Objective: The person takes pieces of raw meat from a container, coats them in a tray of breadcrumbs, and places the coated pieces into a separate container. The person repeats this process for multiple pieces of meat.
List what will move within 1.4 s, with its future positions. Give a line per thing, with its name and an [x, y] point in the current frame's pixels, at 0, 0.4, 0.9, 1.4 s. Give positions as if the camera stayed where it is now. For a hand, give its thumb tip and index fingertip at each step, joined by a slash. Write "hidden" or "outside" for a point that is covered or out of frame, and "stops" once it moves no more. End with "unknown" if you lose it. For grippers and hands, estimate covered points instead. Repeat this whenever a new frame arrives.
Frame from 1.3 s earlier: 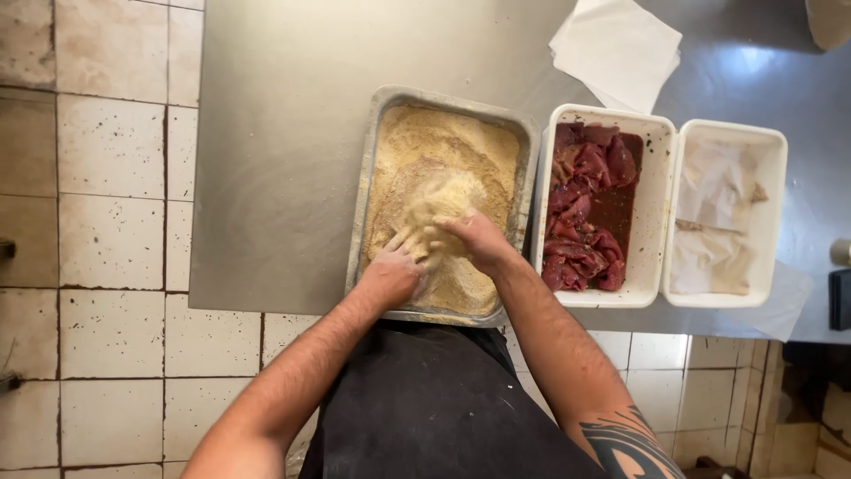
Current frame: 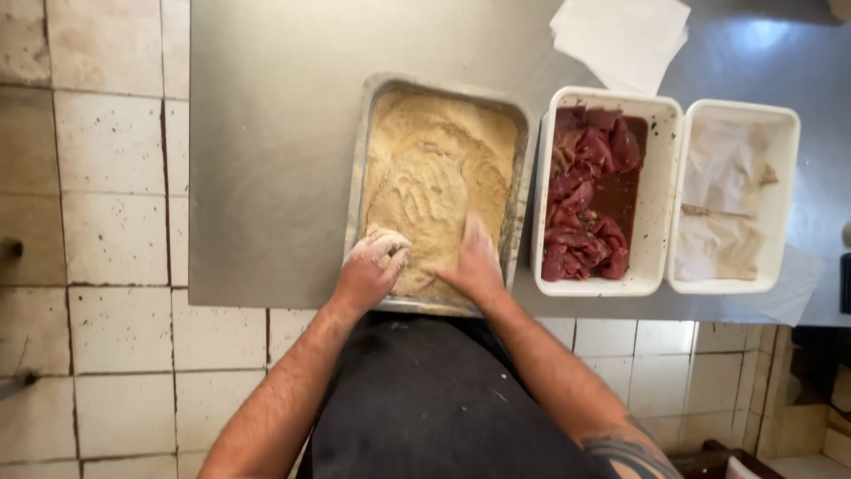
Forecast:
left hand: [411, 251]/[409, 247] [402, 242]/[403, 241] [379, 235]/[383, 233] [372, 240]/[375, 238]
right hand: [416, 271]/[464, 207] [438, 286]/[455, 263] [425, 210]/[425, 199] [427, 296]/[459, 225]

